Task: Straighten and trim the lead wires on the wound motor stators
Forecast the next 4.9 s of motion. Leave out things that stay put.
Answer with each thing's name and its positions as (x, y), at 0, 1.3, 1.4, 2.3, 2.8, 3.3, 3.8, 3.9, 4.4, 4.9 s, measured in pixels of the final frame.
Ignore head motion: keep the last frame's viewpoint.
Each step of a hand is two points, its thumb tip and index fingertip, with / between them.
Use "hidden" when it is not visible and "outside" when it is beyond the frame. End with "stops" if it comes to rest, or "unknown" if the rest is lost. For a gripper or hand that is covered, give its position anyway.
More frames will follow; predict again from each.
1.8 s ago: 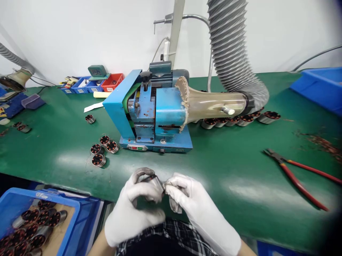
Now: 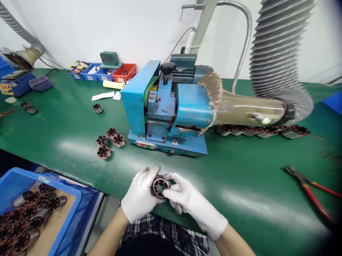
wound motor stator: (160, 187) (160, 191) (161, 191) (163, 206) (168, 215) (174, 228) (161, 202) (163, 204) (164, 211) (162, 200)
left hand: (162, 195)/(160, 167) (164, 203)/(159, 188) (164, 203)/(159, 188) (170, 237)/(172, 198) (171, 224)/(177, 207) (163, 216)/(178, 204) (169, 219)/(163, 184) (171, 227)/(164, 186) (170, 217)/(173, 201) (156, 197)/(161, 183)
right hand: (165, 186)/(164, 180) (172, 187)/(172, 191) (175, 181)/(174, 184) (188, 214)/(176, 203) (187, 214)/(192, 228) (193, 232)/(200, 247) (197, 214)/(187, 193) (193, 212)/(178, 191) (183, 200)/(186, 216) (171, 193)/(178, 209)

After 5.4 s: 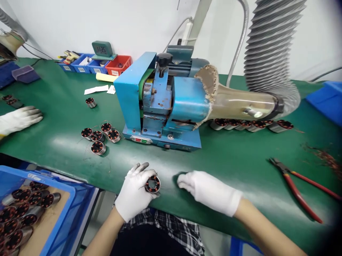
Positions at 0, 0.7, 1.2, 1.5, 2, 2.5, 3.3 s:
left hand: (154, 191)/(157, 176) (155, 197)/(156, 176) (155, 194)/(155, 175) (153, 197)/(152, 172) (152, 200)/(159, 186) (149, 202)/(154, 197) (148, 202)/(155, 194)
right hand: (182, 184)/(184, 192) (172, 177)/(171, 173) (164, 185)/(166, 194) (170, 181)/(167, 171) (168, 191)/(166, 200) (168, 192)/(174, 205) (168, 194)/(176, 207)

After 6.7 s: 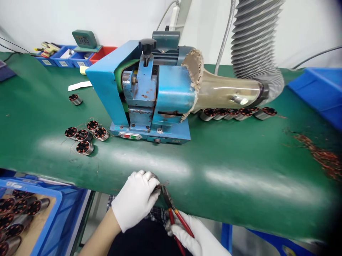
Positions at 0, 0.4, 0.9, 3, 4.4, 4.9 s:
wound motor stator: (156, 185) (157, 186) (155, 187) hidden (236, 120) (236, 120)
red-handled cutting pliers: (173, 211) (171, 210) (173, 211) (173, 206) (281, 163) (281, 163)
left hand: (157, 190)/(158, 189) (158, 191)/(157, 191) (156, 188)/(156, 187) (155, 187)/(159, 187) (180, 184)/(191, 176) (110, 168)/(111, 154)
right hand: (172, 225)/(166, 210) (169, 222)/(164, 211) (169, 219)/(164, 216) (167, 209)/(167, 216) (228, 145)/(231, 138) unknown

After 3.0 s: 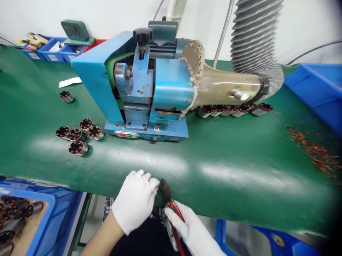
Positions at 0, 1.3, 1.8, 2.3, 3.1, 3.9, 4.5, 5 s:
wound motor stator: (78, 148) (78, 148) (78, 148) (121, 165) (150, 175) stops
red-handled cutting pliers: (171, 204) (275, 158) stops
left hand: (153, 187)/(157, 187) (178, 182)/(189, 174) (105, 169)/(106, 155) (121, 171)/(121, 164) (138, 194)/(134, 154) (154, 183)/(146, 152) (152, 182)/(146, 153) (152, 184)/(150, 163)
right hand: (165, 208)/(165, 216) (226, 141)/(229, 134) unknown

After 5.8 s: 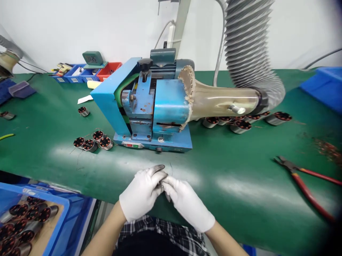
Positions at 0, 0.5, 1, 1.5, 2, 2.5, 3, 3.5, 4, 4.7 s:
wound motor stator: (160, 185) (157, 185) (154, 185) (152, 201) (154, 201) (150, 196) (145, 187) (145, 181) (149, 188) (151, 192)
left hand: (159, 185)/(168, 175) (161, 185)/(166, 186) (159, 198)/(157, 174) (153, 207)/(155, 187) (152, 205)/(159, 187) (152, 216)/(158, 211) (149, 198)/(150, 181) (150, 199)/(138, 170) (151, 196)/(148, 166) (154, 206)/(152, 174)
right hand: (164, 183)/(164, 194) (179, 185)/(176, 179) (173, 184)/(162, 179) (163, 191)/(173, 204) (166, 194)/(173, 208) (165, 189)/(168, 203) (161, 188)/(156, 193) (161, 185)/(161, 175) (149, 197)/(152, 181) (147, 166)/(151, 176)

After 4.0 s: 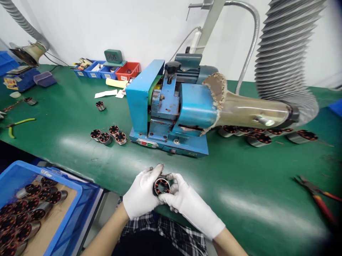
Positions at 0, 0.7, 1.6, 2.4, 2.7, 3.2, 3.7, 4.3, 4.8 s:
wound motor stator: (161, 187) (163, 191) (160, 191) (169, 205) (168, 192) (168, 205) (162, 199) (155, 187) (156, 190)
left hand: (163, 195)/(163, 166) (166, 205)/(166, 175) (164, 208)/(164, 178) (164, 199)/(174, 186) (165, 207)/(167, 195) (165, 203)/(175, 188) (156, 195)/(168, 188) (156, 195)/(160, 177) (159, 206)/(162, 184)
right hand: (163, 196)/(165, 181) (163, 165)/(167, 176) (174, 203)/(171, 183) (186, 197)/(191, 212) (187, 194)/(188, 207) (186, 196)/(191, 210) (173, 191)/(177, 206) (194, 187)/(190, 190) (176, 178)/(179, 185)

